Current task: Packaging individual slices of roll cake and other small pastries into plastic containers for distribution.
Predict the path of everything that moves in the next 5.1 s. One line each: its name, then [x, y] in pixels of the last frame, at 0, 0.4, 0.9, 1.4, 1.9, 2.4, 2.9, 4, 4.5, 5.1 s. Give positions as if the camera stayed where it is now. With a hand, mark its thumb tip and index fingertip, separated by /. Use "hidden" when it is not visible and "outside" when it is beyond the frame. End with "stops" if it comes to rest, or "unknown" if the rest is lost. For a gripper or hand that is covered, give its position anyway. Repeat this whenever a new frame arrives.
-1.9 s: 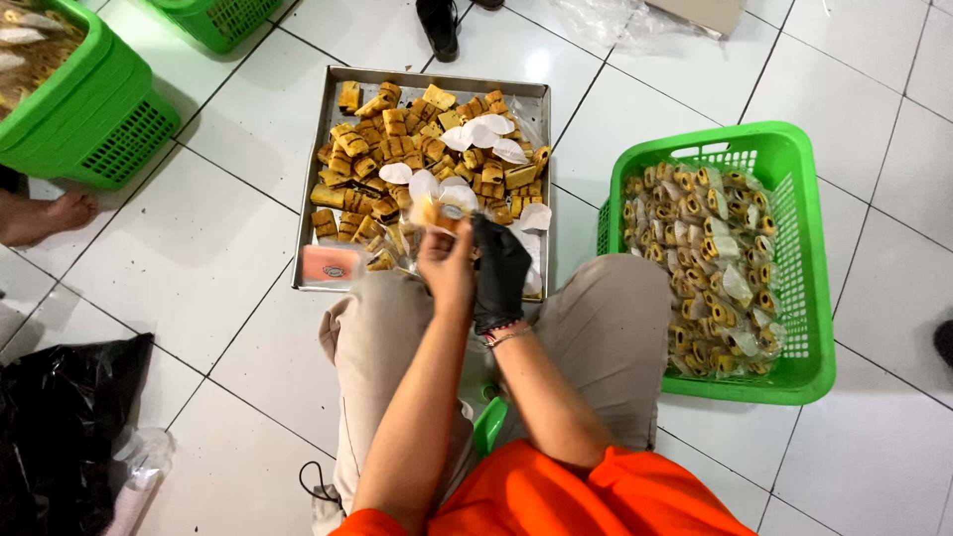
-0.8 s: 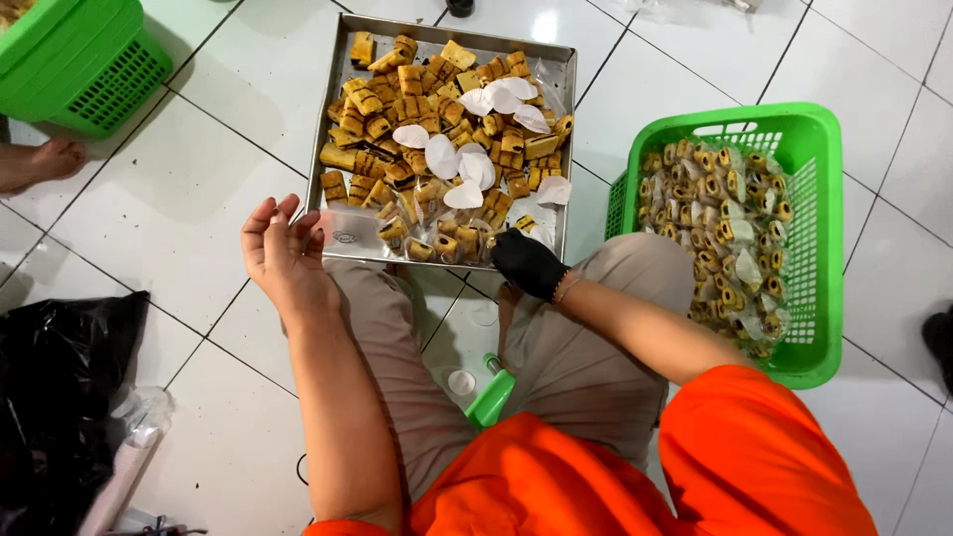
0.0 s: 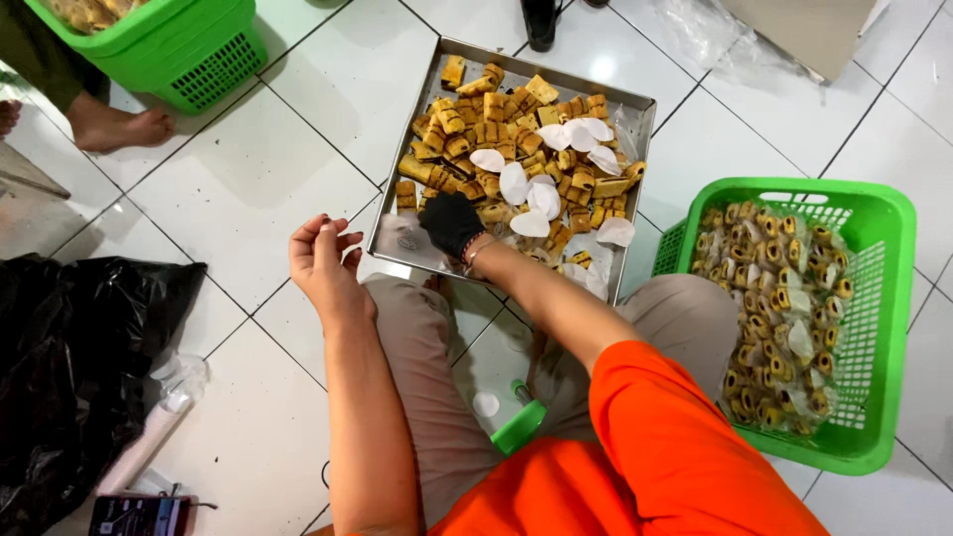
stack of clear plastic bags with orange backing: [405, 241] [405, 241] [405, 241] [405, 241] [407, 247] [410, 205] [418, 211] [406, 239] [412, 225] [412, 225]
clear plastic bag with oval logo: hidden [409, 233] [417, 217] [390, 201] [334, 192] [315, 205] [408, 216] [365, 208] [351, 217] [380, 211]
thin pastry scrap: hidden [420, 226] [442, 205] hidden hidden hidden hidden hidden hidden hidden
white paper liner: hidden hidden hidden hidden hidden hidden hidden hidden [580, 141] [554, 143]
left hand: [331, 229]/[323, 222] [417, 230]/[405, 228] [417, 227]/[414, 226] [411, 213]/[395, 198] [336, 213]/[333, 221] [328, 226]/[325, 222] [403, 225]/[399, 220] [344, 211]/[345, 210] [324, 218]/[346, 236] [359, 214]/[383, 240]
right hand: [419, 218]/[419, 212] [426, 222]/[426, 227] [436, 219]/[435, 219] [408, 210]/[412, 204] [404, 240]/[403, 225] [424, 199]/[429, 186] [441, 213]/[445, 203] [409, 228]/[406, 210] [446, 105]/[465, 111] [540, 153]/[549, 125]

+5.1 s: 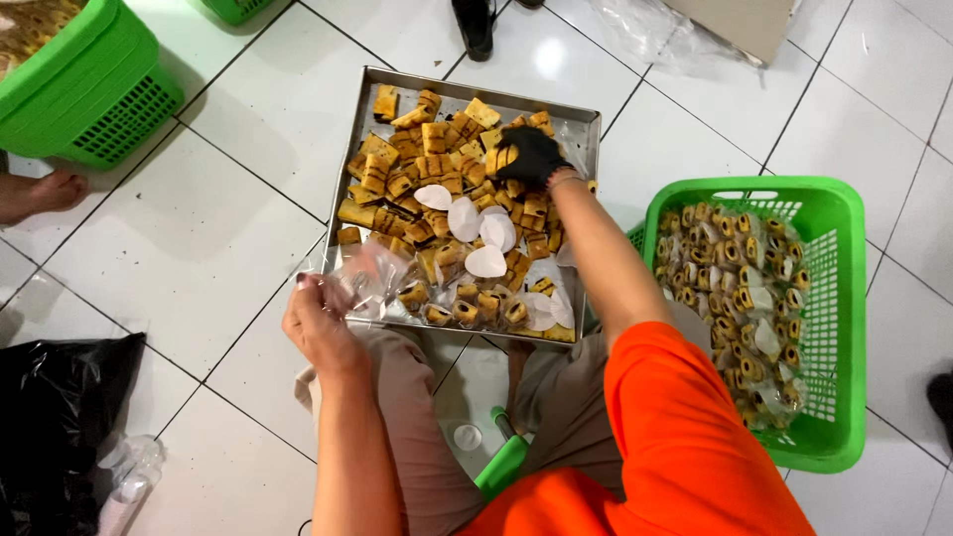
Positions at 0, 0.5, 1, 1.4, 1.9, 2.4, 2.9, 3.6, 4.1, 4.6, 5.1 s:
clear plastic bag with oval logo: [325, 272] [413, 207] [470, 198] [474, 190] [473, 224] [474, 219] [475, 220] [476, 224] [471, 222] [458, 201] [468, 208]
striped roll cake slice: [502, 159] [500, 169] [502, 218] [530, 205] [518, 217] [547, 222] [546, 229] [536, 236] [554, 224] [509, 267] [502, 254]
white paper liner: [506, 163] [483, 167] [485, 225] [509, 199] [501, 224] [521, 219] [573, 253] [567, 255] [538, 243] [535, 287] [525, 273]
left hand: [301, 279]/[332, 303] [416, 224]/[414, 236] [461, 205]/[479, 194] [454, 201]/[476, 203] [467, 222]/[485, 229] [433, 221]/[474, 231] [444, 223]/[473, 231] [441, 227]/[473, 222] [437, 227]/[468, 225] [423, 221]/[449, 201] [438, 229]/[459, 205]
right hand: [493, 171]/[499, 140] [493, 194]/[496, 155] [492, 236]/[487, 201] [512, 221]/[521, 180] [512, 233]/[517, 198] [533, 240]/[563, 206] [537, 244]/[548, 213] [529, 252]/[542, 216] [549, 238]/[561, 204] [505, 298]/[503, 242] [499, 272]/[503, 231]

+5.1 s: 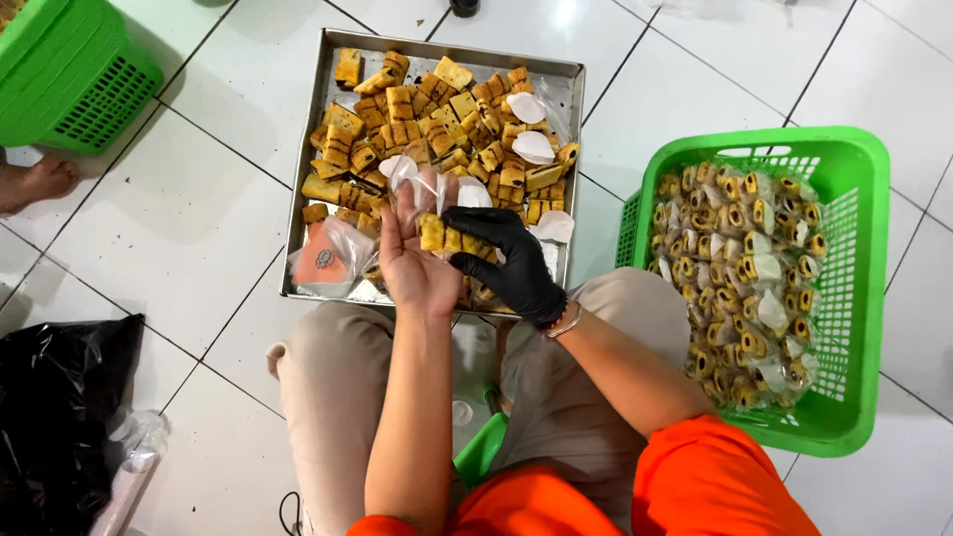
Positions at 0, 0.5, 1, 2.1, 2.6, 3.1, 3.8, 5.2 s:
clear plastic bag with oval logo: [420, 188] [423, 197] [431, 201] [441, 207] [458, 204] [431, 206] [416, 222] [450, 198]
striped roll cake slice: [451, 237] [462, 240] [458, 257] [496, 215] [482, 204] [460, 211] [474, 212] [481, 203]
white paper liner: [479, 256] [493, 250] [432, 257] [464, 212] [451, 208] hidden hidden hidden
left hand: [389, 211]/[410, 184] [385, 210]/[411, 186] [393, 213]/[418, 191] [403, 212]/[434, 210] [450, 210]/[443, 202] [408, 222]/[418, 201] [380, 218]/[426, 231] [437, 208]/[456, 216]
right hand: [449, 257]/[451, 212] [455, 254]/[460, 216] [452, 270]/[445, 238] [501, 217]/[492, 192] [485, 204]/[508, 182] [475, 208]/[484, 184] [487, 210]/[495, 183] [487, 202]/[501, 180]

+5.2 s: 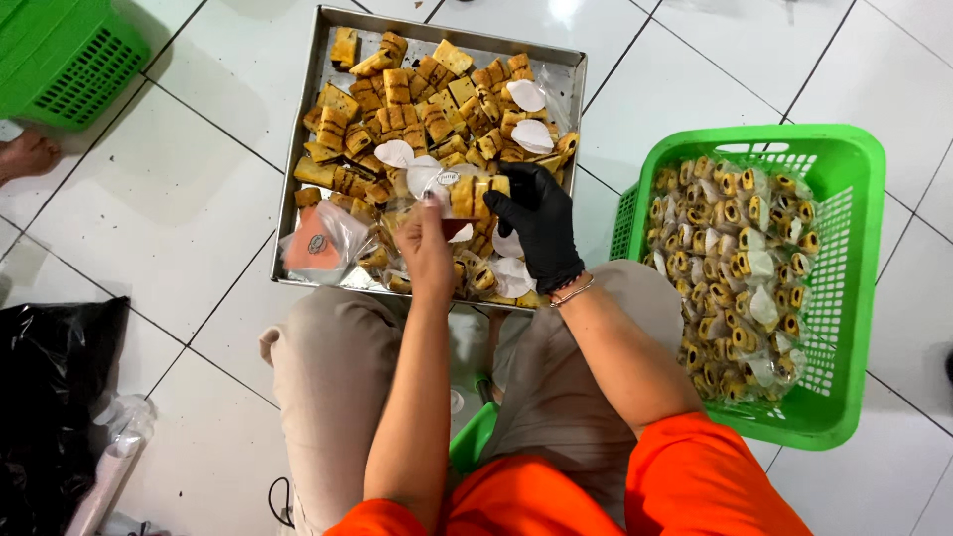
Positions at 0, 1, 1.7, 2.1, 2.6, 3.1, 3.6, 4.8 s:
clear plastic bag with oval logo: [445, 189] [442, 275] [450, 290] [450, 290] [450, 290] hidden hidden hidden
striped roll cake slice: [476, 195] [442, 275] [450, 290] [450, 290] [450, 290] hidden hidden hidden
bunch of wrapped cake slices: hidden [431, 278] [431, 278] [431, 278] [437, 279] [417, 269] [411, 264] [424, 257]
left hand: [432, 199]/[451, 208] [446, 301]/[440, 296] [421, 303]/[371, 278] [442, 301]/[389, 268] [418, 301]/[389, 265] [391, 274]/[402, 262] [369, 255]/[405, 265] [369, 254]/[386, 251]
right hand: [483, 194]/[497, 172] [454, 292]/[460, 285] [455, 300]/[468, 259] [492, 260]/[496, 240] [447, 313]/[463, 213] [416, 297]/[421, 245] [412, 283]/[415, 253] [429, 268]/[438, 222]

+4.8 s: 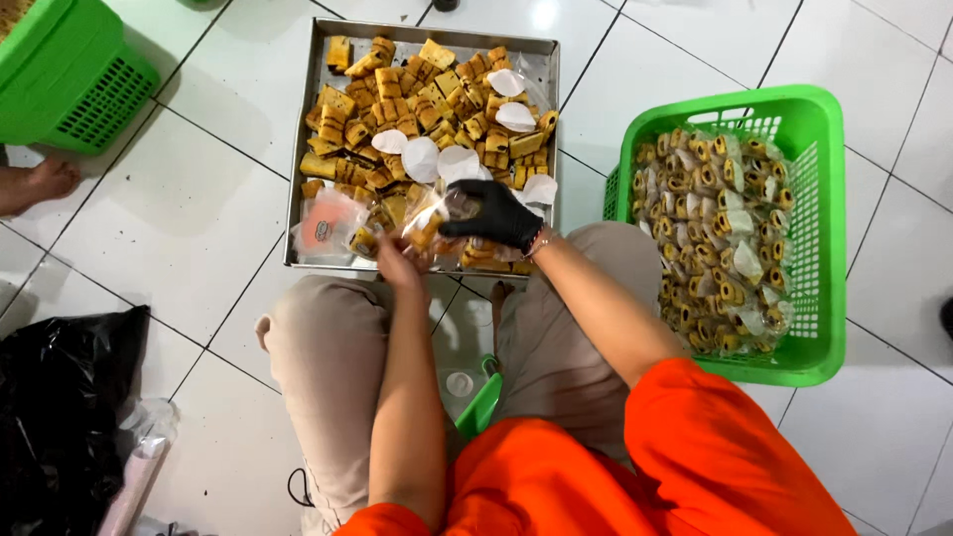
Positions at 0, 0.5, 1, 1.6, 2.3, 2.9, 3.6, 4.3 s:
bunch of wrapped cake slices: [432, 231] [464, 231] [474, 221] [571, 187] [764, 165] [771, 155] hidden hidden
small bunch of wrapped cake slices: hidden hidden hidden [406, 227] [406, 227] [406, 227] [406, 227] [378, 243]
left hand: [380, 235]/[396, 234] [429, 197]/[414, 182] [420, 197]/[437, 204] [541, 122]/[552, 131] [451, 235]/[450, 226] [444, 232]/[437, 225] [362, 185]/[362, 189] [302, 211]/[309, 216]
right hand: [438, 237]/[443, 196] [472, 240]/[471, 198] [467, 226]/[467, 181] [576, 176]/[584, 127] [737, 165]/[762, 148] [724, 171]/[764, 142] [435, 217]/[428, 186] [392, 264]/[349, 215]

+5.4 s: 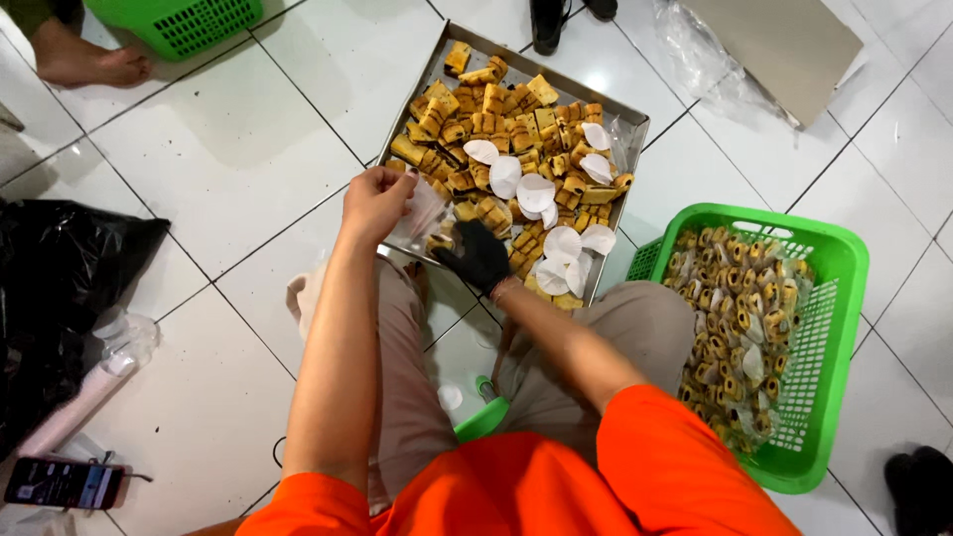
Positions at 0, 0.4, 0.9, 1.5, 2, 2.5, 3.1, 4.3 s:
small bunch of wrapped cake slices: [450, 232] [475, 217] [533, 211] [601, 276] [767, 354] [780, 361] [778, 341] [778, 341]
left hand: [413, 181]/[412, 187] [483, 208]/[454, 188] [529, 254]/[529, 225] [588, 315]/[581, 236] [721, 320]/[705, 271] [546, 235]/[548, 205] [452, 188]/[450, 179] [385, 152]/[359, 140]
right hand: [433, 256]/[453, 236] [484, 209]/[486, 205] [535, 193]/[534, 137] [573, 284]/[579, 252] [748, 327]/[750, 320] [750, 347]/[777, 337] [757, 331]/[801, 338] [448, 168]/[450, 168]

